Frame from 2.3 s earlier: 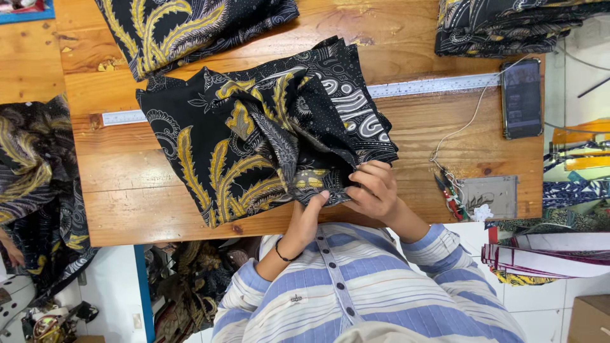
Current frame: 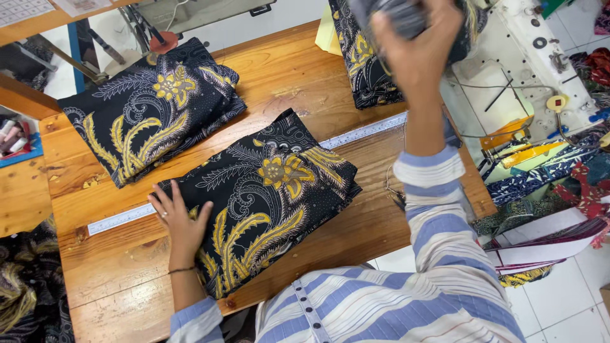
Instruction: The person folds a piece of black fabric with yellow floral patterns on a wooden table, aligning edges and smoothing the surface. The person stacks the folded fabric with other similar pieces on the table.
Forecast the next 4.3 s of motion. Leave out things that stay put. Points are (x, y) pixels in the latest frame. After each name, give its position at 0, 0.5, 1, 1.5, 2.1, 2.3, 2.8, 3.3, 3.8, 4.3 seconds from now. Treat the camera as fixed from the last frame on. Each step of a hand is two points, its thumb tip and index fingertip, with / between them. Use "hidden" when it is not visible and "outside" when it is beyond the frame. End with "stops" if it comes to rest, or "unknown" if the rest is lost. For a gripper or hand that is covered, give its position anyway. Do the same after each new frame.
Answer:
black and yellow floral garment: hidden (253, 195) (254, 195) (260, 189) (260, 189) (260, 189) (251, 190) (218, 179) (152, 102) (159, 115)
left hand: (211, 205)/(177, 185) (166, 266)/(140, 251) (324, 205)/(329, 188) (314, 219)/(317, 208) (212, 253)/(194, 236) (222, 272)/(191, 260) (209, 236)/(160, 212) (162, 218)/(108, 188) (113, 168)/(63, 155) (143, 169)/(125, 173)

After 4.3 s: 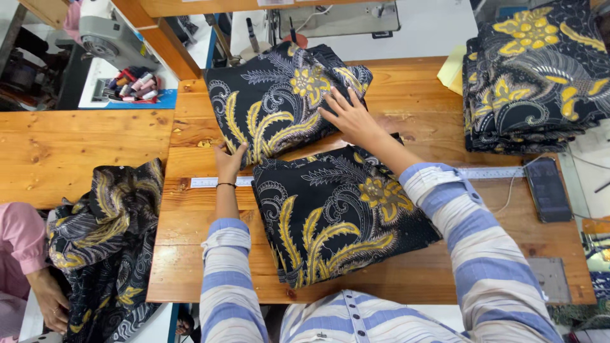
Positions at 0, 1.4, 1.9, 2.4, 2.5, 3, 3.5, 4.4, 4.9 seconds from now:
black and yellow floral garment: (281, 100) (279, 107) (301, 101) stops
black and yellow floral garment: (539, 65) (539, 65) (539, 65) (507, 76) (497, 79) (343, 191) (339, 182) (345, 192) (362, 188)
left hand: (245, 143)/(227, 141) (229, 138)/(223, 136) (213, 222)/(202, 210) (283, 227)/(276, 210) (292, 230)/(289, 210) (311, 230)/(298, 211) (311, 208)/(285, 186) (400, 241)/(397, 225) (321, 219)/(308, 195)
right hand: (342, 130)/(321, 106) (337, 121)/(320, 110) outside unknown

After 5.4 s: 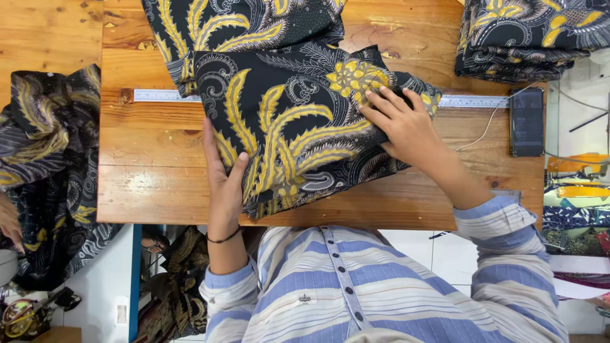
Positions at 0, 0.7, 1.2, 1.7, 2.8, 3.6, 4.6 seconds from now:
black and yellow floral garment: (310, 124) (318, 123) (299, 136) (299, 136) hidden hidden hidden
black and yellow floral garment: (534, 27) (534, 27) (534, 27) (555, 4) (318, 145) (303, 144) (320, 136)
left hand: (247, 157)/(212, 124) (248, 159)/(230, 125) (249, 141)/(230, 112) (258, 116)/(239, 89) (179, 131)/(172, 110) (355, 182)/(337, 148) (252, 186)/(213, 159)
right hand: (387, 141)/(365, 108) (410, 138)/(392, 117) (379, 153)/(383, 122) (579, 24)/(609, 16) (436, 77)/(438, 59) (371, 195)/(371, 193) (395, 177)/(380, 157)

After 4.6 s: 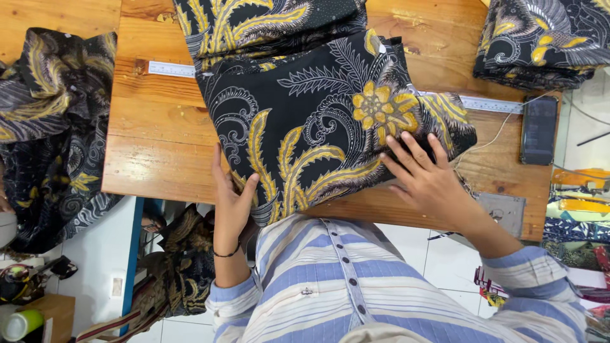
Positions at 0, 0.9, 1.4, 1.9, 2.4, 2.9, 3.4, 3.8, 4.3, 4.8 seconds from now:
black and yellow floral garment: (543, 36) (543, 36) outside (386, 142) (336, 120) (341, 122) (349, 125) (355, 128) (327, 75) outside
left hand: (256, 173)/(218, 143) (262, 140)/(235, 98) (432, 167)/(439, 141) (414, 191)/(417, 167) (410, 196)/(435, 188) (388, 185)/(388, 173) (388, 208)/(388, 159) (269, 178)/(233, 145) (244, 87)/(190, 0) (179, 12)/outside
right hand: (401, 177)/(388, 156) (582, 65)/(593, 50) outside (435, 209)/(421, 158) (475, 117)/(491, 111) (409, 201)/(406, 196) (461, 152)/(487, 170) (368, 209)/(364, 168) (503, 75)/(484, 40) outside

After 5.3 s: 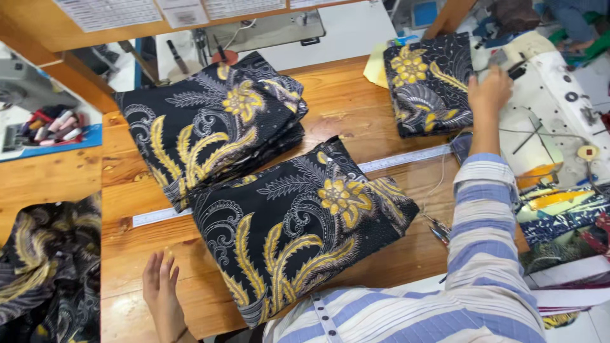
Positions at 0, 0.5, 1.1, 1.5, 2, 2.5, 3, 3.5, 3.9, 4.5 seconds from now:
black and yellow floral garment: (431, 84) (436, 80) (316, 201) (312, 203) (302, 198) (315, 190) (316, 185) (300, 210) (306, 212) (306, 212)
black and yellow floral garment: hidden hidden (425, 91) (425, 91) (425, 91) (425, 91) (425, 91) (425, 91) (425, 91) (429, 70)
left hand: (166, 265)/(155, 254) (240, 266)/(228, 254) (273, 257)/(225, 238) (359, 241)/(356, 212) (359, 238)/(356, 222) (321, 260)/(315, 234) (286, 233)/(227, 208) (235, 253)/(194, 224) (248, 195)/(227, 175) (244, 194)/(222, 174)
right hand: (462, 79)/(477, 69) (458, 70)/(468, 54) (419, 159)/(413, 137) (399, 174)/(403, 163) (378, 230)/(376, 217) (413, 178)/(425, 176) (365, 210)/(343, 183) (367, 233)/(354, 218) (438, 98)/(449, 86) (441, 70)/(456, 63)

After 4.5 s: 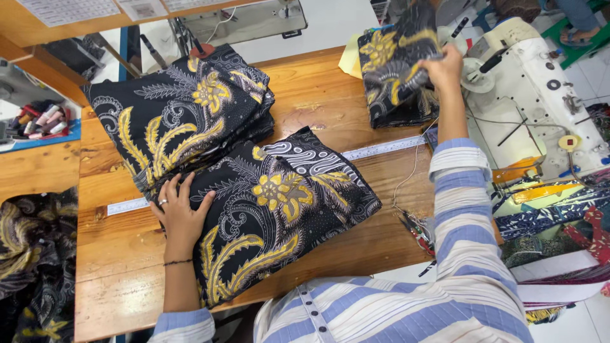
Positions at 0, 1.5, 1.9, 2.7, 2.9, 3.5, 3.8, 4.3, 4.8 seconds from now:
black and yellow floral garment: (400, 62) (266, 211) (275, 200) (248, 170) (247, 209) (276, 209) stops
left hand: (214, 194)/(191, 174) (299, 237)/(297, 224) (230, 283)/(225, 257) (166, 240)/(124, 209) (178, 264)/(152, 231) (209, 186)/(192, 167) stops
right hand: (416, 62)/(431, 54) (339, 233)/(342, 228) (367, 137)/(383, 115) (347, 169)/(331, 154) (336, 232)/(321, 215) (373, 116)/(369, 108) (429, 87)/(445, 80) (416, 84)/(435, 73) (399, 62)/(403, 50)

